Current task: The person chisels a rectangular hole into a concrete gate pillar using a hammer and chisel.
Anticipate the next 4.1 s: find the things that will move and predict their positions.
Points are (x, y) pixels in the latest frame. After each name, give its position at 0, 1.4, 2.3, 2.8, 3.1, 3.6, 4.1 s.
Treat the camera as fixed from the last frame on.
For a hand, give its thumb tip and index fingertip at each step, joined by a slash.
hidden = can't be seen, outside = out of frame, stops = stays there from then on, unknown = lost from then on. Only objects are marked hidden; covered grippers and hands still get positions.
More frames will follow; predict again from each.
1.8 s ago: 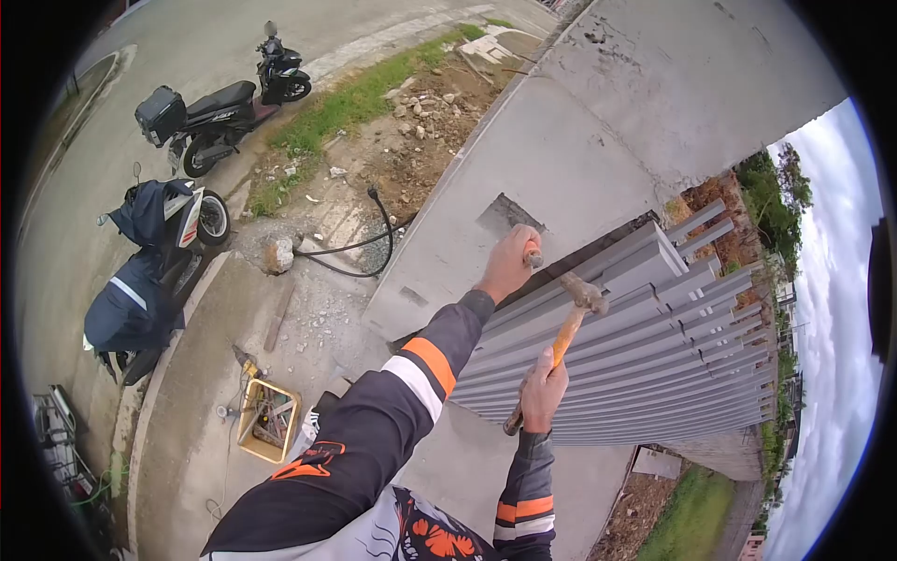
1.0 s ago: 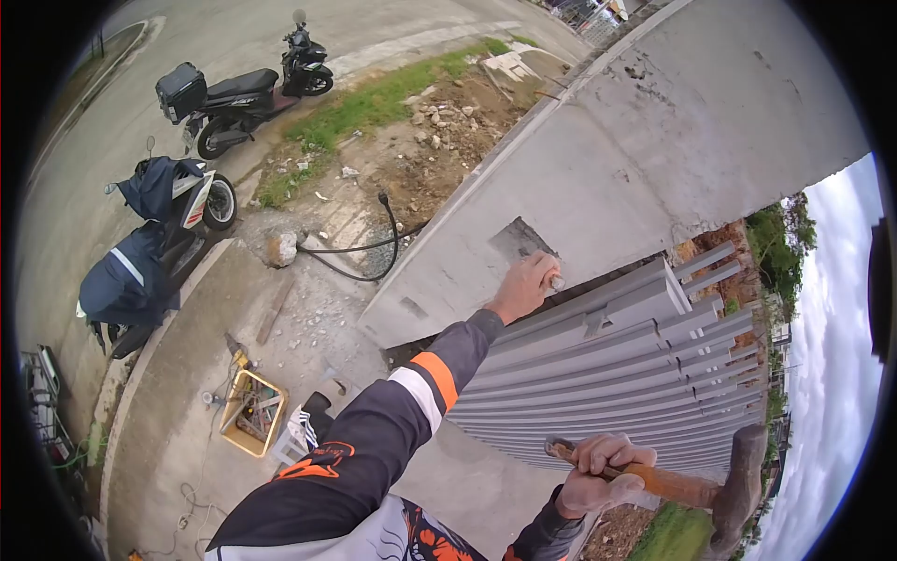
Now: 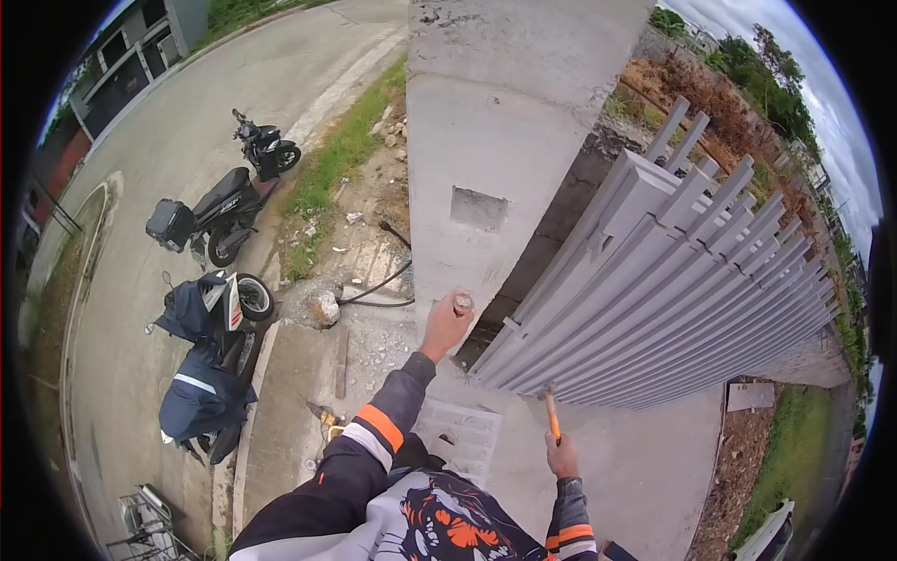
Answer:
orange-handled hammer: (552, 418) (519, 435) (509, 301) (539, 287) (572, 352) (597, 457) (565, 344)
chisel with orange grip: (461, 302) (489, 252) (501, 224) (503, 224) (512, 244) (506, 223) (506, 221)
left hand: (470, 305)/(468, 294) (499, 251)/(503, 248) (504, 216)/(501, 214) (505, 216)/(504, 212) (515, 241)/(513, 239) (503, 221)/(505, 217) (508, 222)/(507, 220)
right hand: (547, 434)/(551, 445) (509, 443)/(507, 451) (513, 338)/(517, 332) (532, 298)/(522, 322) (558, 372)/(541, 370) (573, 455)/(554, 401) (549, 364)/(538, 345)

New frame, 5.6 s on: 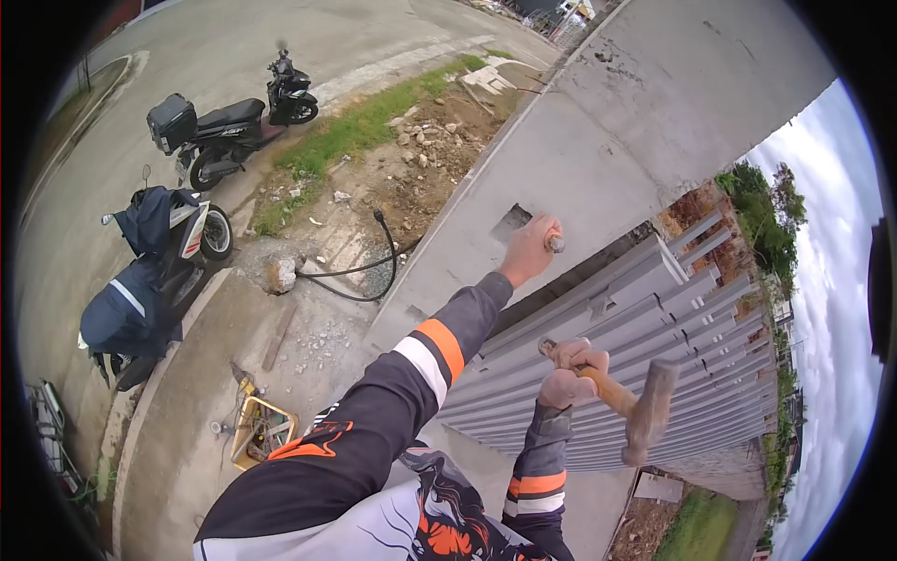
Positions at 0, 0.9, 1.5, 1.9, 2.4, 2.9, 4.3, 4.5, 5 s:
orange-handled hammer: (611, 393) (543, 475) (531, 469) (558, 406) (573, 316) (588, 320) (573, 316) (578, 366) (571, 390)
chisel with orange grip: (552, 238) (546, 257) (502, 319) (557, 261) (559, 258) (565, 258) (557, 251) (538, 285) (555, 255)
left hand: (554, 237)/(555, 235) (553, 258)/(554, 253) (509, 318)/(509, 317) (561, 260)/(563, 254) (564, 256)/(565, 252) (567, 255)/(569, 250) (558, 255)/(560, 250) (543, 288)/(545, 284) (553, 254)/(558, 248)
right hand: (587, 373)/(570, 357) (538, 482)/(521, 502) (528, 480)/(514, 502) (555, 426)/(539, 446) (586, 339)/(571, 352) (578, 336)/(565, 357) (564, 327)/(555, 353) (561, 376)/(547, 396) (568, 411)/(551, 427)

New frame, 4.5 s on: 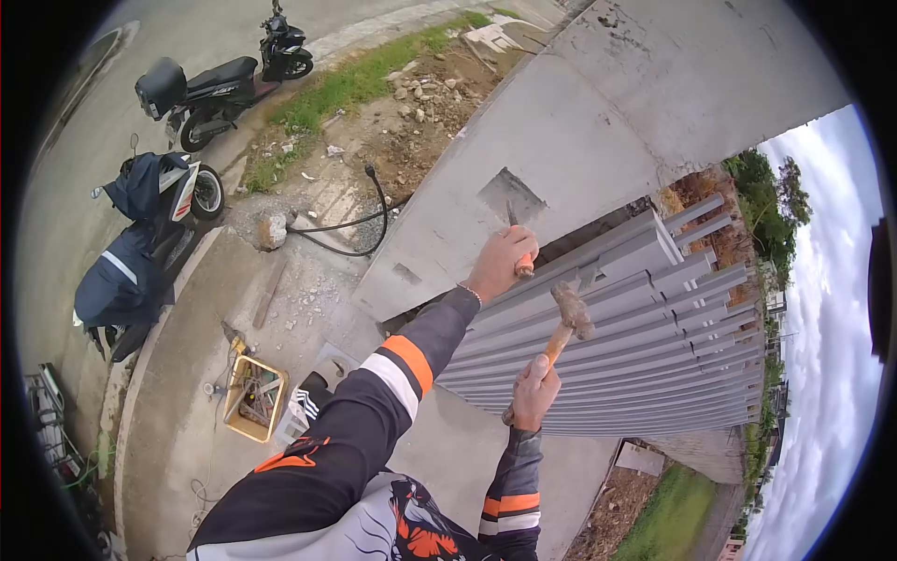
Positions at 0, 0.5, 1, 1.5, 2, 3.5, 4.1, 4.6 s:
orange-handled hammer: (558, 342) (547, 369) (607, 320) (555, 341) (457, 502) (447, 442) (490, 319) (486, 307)
chisel with orange grip: (521, 255) (541, 226) (542, 214) (536, 225) (540, 211) (516, 243) (530, 254) (522, 258)
left hand: (527, 258)/(529, 255) (539, 224)/(545, 218) (542, 215)/(545, 209) (540, 223)/(544, 218) (551, 228)/(539, 218) (506, 258)/(514, 256) (527, 251)/(536, 253) (523, 258)/(529, 258)
right hand: (540, 352)/(524, 369) (541, 392)/(525, 404) (590, 338)/(562, 350) (538, 352)/(524, 371) (455, 499)/(444, 522) (438, 449)/(428, 464) (487, 319)/(471, 328) (467, 309)/(455, 321)

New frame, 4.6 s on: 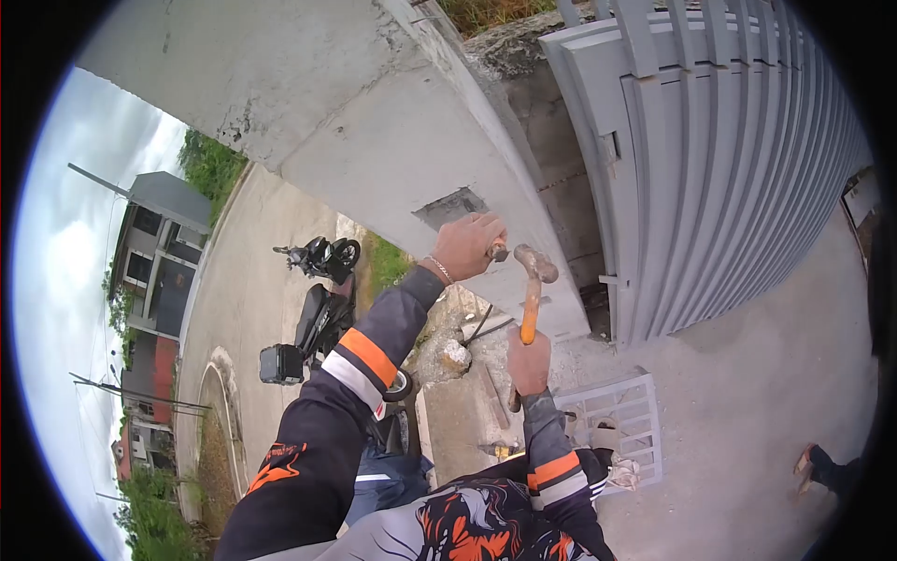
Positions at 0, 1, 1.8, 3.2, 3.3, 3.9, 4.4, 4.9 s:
orange-handled hammer: (531, 309) (634, 359) (579, 328) (534, 316) (631, 362) (623, 359) (688, 437) (597, 319)
chisel with orange grip: (495, 250) (516, 248) (519, 240) (508, 239) (512, 235) (513, 268) (508, 226) (496, 225)
left hand: (497, 248)/(499, 242) (516, 241)/(517, 236) (516, 237)/(516, 231) (509, 235)/(512, 229) (510, 233)/(514, 226) (515, 271)/(519, 262) (503, 228)/(508, 218) (492, 225)/(494, 215)
right hand: (515, 330)/(516, 349) (589, 349)/(580, 370) (547, 342)/(548, 362) (513, 337)/(512, 353) (584, 352)/(580, 375) (590, 371)/(589, 384) (643, 404)/(634, 426) (549, 327)/(550, 349)

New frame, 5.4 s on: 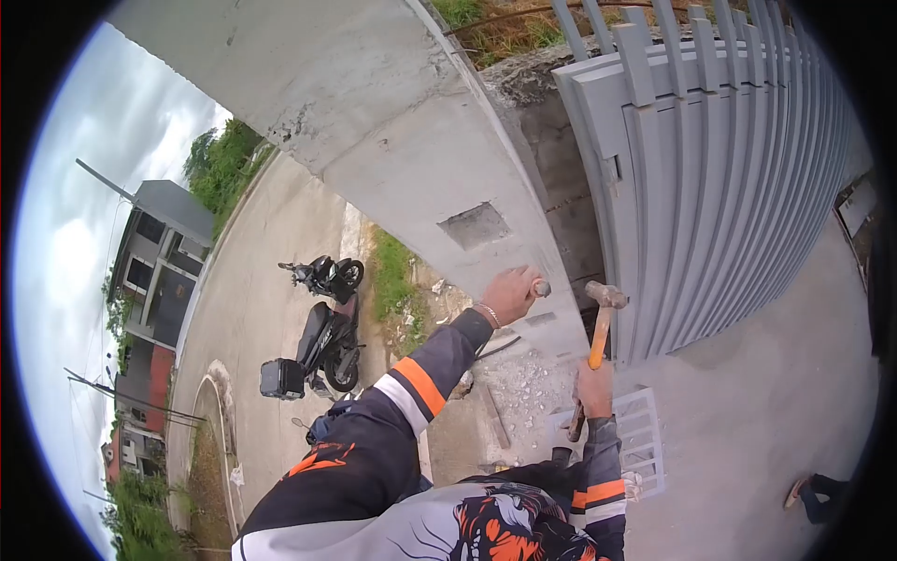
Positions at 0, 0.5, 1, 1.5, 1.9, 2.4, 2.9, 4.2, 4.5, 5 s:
orange-handled hammer: (598, 339) (609, 382) (596, 355) (508, 286) (630, 374) (666, 464) hidden hidden (646, 383) (561, 391)
chisel with orange grip: (537, 286) (512, 252) (501, 235) (494, 229) (480, 294) (432, 274) (449, 270) (464, 271) (482, 268) (468, 251)
left hand: (532, 287)/(534, 277) (515, 251)/(517, 246) (499, 239)/(501, 231) (496, 232)/(494, 227) (490, 293)/(483, 288) (444, 259)/(431, 258) (456, 265)/(447, 270) (473, 267)/(465, 260) (483, 270)/(483, 263) (470, 252)/(467, 244)
right hand: (578, 361)/(579, 373) (585, 404)/(587, 413) (534, 308)/(538, 336) (515, 305)/(524, 322) (619, 403)/(627, 413) (648, 487)/(656, 492) unknown

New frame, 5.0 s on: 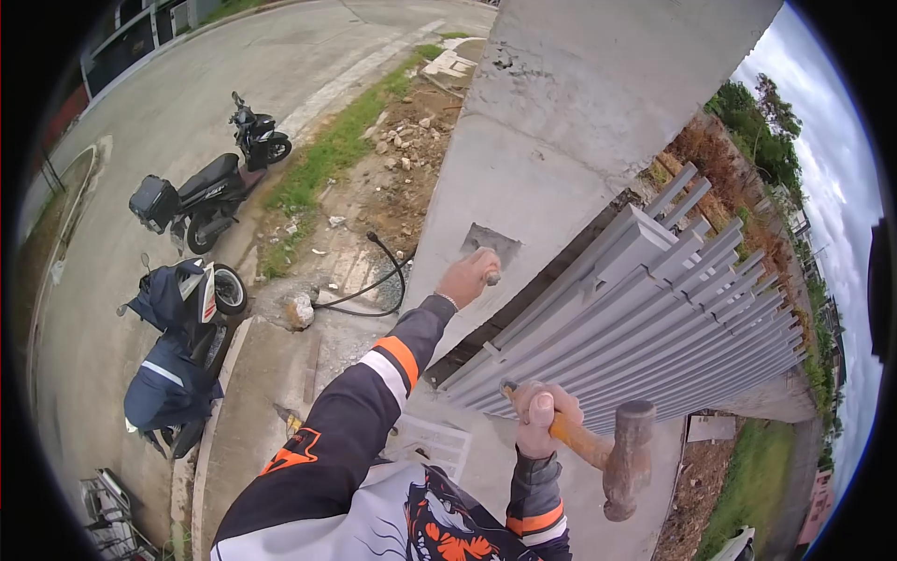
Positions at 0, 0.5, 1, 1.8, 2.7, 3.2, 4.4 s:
orange-handled hammer: (583, 440) (558, 417) (535, 373) (587, 447) (526, 392) (584, 392) (515, 406)
right hand: (533, 389)/(523, 409) (523, 347)/(513, 360) (516, 369)/(515, 389) (536, 342)/(519, 357) (503, 391)/(505, 412) (539, 352)/(523, 369) (499, 407)/(501, 424)

